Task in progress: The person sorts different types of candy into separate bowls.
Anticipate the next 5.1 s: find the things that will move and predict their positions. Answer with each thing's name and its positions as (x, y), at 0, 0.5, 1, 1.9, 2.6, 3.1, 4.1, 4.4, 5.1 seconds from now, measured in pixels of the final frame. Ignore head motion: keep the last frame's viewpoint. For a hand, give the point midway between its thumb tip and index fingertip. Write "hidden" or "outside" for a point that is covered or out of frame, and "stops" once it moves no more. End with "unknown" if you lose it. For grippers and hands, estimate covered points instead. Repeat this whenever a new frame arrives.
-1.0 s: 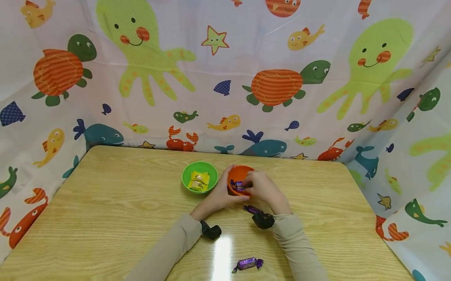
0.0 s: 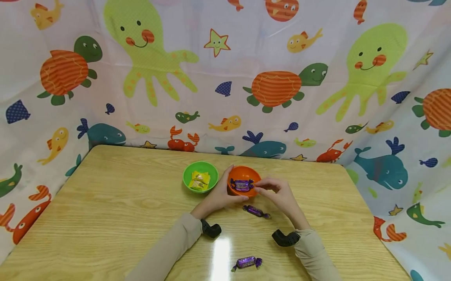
purple wrapped candy: (255, 212) (255, 212) (257, 209) (255, 192) (243, 181) stops
right hand: (258, 186) (259, 207) (258, 208) (257, 192) (245, 180) (245, 182) (252, 229) (249, 260) (249, 261)

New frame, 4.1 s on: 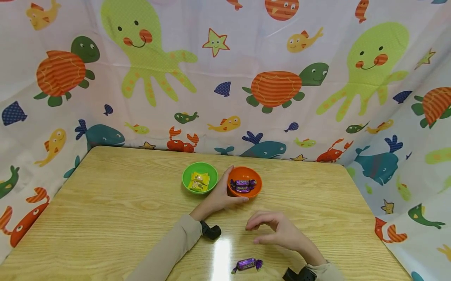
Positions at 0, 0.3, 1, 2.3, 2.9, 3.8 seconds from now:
purple wrapped candy: (247, 264) (247, 264) (249, 265) (247, 185) (242, 186) (241, 186)
right hand: (252, 232) (249, 262) (248, 264) (249, 185) (246, 186) (244, 184)

